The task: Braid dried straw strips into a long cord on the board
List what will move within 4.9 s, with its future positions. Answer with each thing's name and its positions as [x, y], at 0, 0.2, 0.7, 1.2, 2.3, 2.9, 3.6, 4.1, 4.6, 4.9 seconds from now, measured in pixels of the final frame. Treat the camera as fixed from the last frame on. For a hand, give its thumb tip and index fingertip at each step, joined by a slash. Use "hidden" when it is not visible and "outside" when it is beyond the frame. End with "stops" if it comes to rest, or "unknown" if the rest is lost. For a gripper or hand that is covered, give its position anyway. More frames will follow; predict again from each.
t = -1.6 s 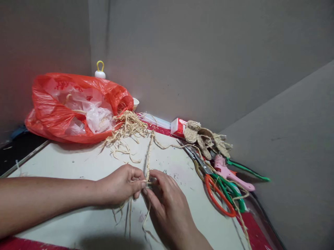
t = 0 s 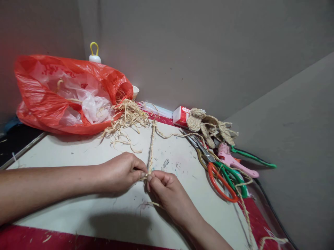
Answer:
left hand: [146, 175]/[147, 184] [147, 181]/[147, 189] [145, 188]/[143, 187] [149, 172]/[151, 176] [153, 179]/[145, 188] [148, 178]/[142, 187] [152, 180]/[145, 193] [157, 178]/[146, 195] [156, 179]/[149, 189] [156, 173]/[149, 184]
right hand: [148, 177]/[151, 192] [146, 178]/[148, 193] [142, 177]/[147, 194] [148, 177]/[149, 189] [146, 180]/[148, 193] [150, 179]/[155, 195] [150, 189]/[146, 197] [151, 189]/[147, 193] [144, 207]/[137, 199] [172, 206]/[174, 227]

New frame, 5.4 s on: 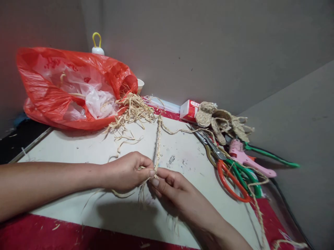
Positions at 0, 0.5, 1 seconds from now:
left hand: [157, 174]/[149, 183] [157, 172]/[145, 182] [154, 176]/[142, 185]
right hand: [150, 177]/[149, 187] [155, 173]/[162, 191] [151, 173]/[158, 194]

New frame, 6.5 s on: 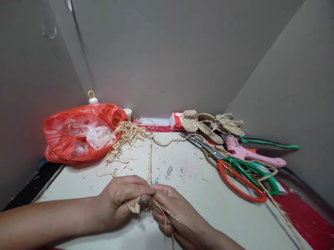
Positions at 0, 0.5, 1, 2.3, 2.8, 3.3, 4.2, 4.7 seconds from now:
dried straw strip: [137, 206] [128, 189] [157, 212] [129, 193] [131, 191] [134, 188] hidden hidden
left hand: [148, 205]/[160, 197] [121, 157]/[123, 161] [133, 208]/[153, 190] unknown
right hand: [146, 189]/[153, 202] [145, 189]/[151, 204] [143, 185]/[149, 207] [146, 190]/[150, 207] [146, 188]/[147, 203] [145, 190]/[147, 204] [145, 190]/[151, 209] [147, 189]/[148, 204]

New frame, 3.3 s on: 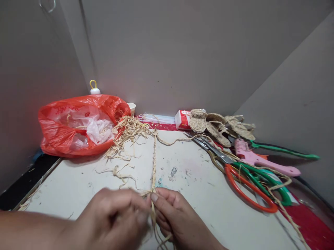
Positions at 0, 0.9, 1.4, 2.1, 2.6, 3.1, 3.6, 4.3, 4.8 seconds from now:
right hand: [148, 192]/[150, 208] [149, 193]/[154, 213] [151, 192]/[151, 208] [151, 192]/[155, 210] [149, 197]/[154, 213] [152, 198]/[160, 215] [147, 212]/[151, 229] [162, 224]/[153, 214] [173, 190]/[167, 186]

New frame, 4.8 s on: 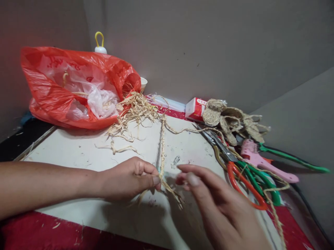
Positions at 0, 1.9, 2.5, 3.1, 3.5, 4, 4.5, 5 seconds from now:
left hand: [167, 178]/[162, 193] [158, 194]/[161, 199] [156, 182]/[157, 199] [157, 182]/[149, 191] [160, 184]/[155, 201] [168, 185]/[160, 199] [166, 185]/[157, 197] [160, 186]/[159, 204]
right hand: [187, 180]/[177, 174] [157, 181]/[156, 197] [156, 184]/[156, 200] [158, 188]/[163, 204] [155, 189]/[155, 209] [150, 200]/[143, 201] [193, 178]/[177, 171] [155, 180]/[164, 205]

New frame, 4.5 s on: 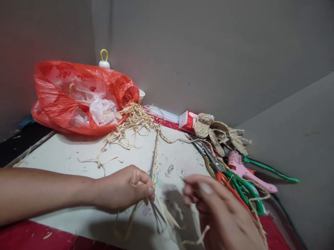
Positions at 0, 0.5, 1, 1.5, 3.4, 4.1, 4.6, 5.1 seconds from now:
braided straw cord: [156, 165] [154, 162] [153, 162] [156, 162] [156, 165] [150, 169] [148, 167] [149, 165]
left hand: [161, 192]/[151, 203] [155, 193]/[154, 211] [160, 203]/[159, 220] [154, 215]/[162, 215] [158, 193]/[156, 218] [148, 199]/[147, 207] [152, 201]/[141, 208] [141, 197]/[137, 205]
right hand: [185, 184]/[171, 178] [150, 186]/[158, 212] [147, 187]/[147, 211] [149, 190]/[147, 207] [147, 218]/[142, 212] [173, 210]/[171, 221] [141, 189]/[142, 208] [141, 190]/[148, 206]

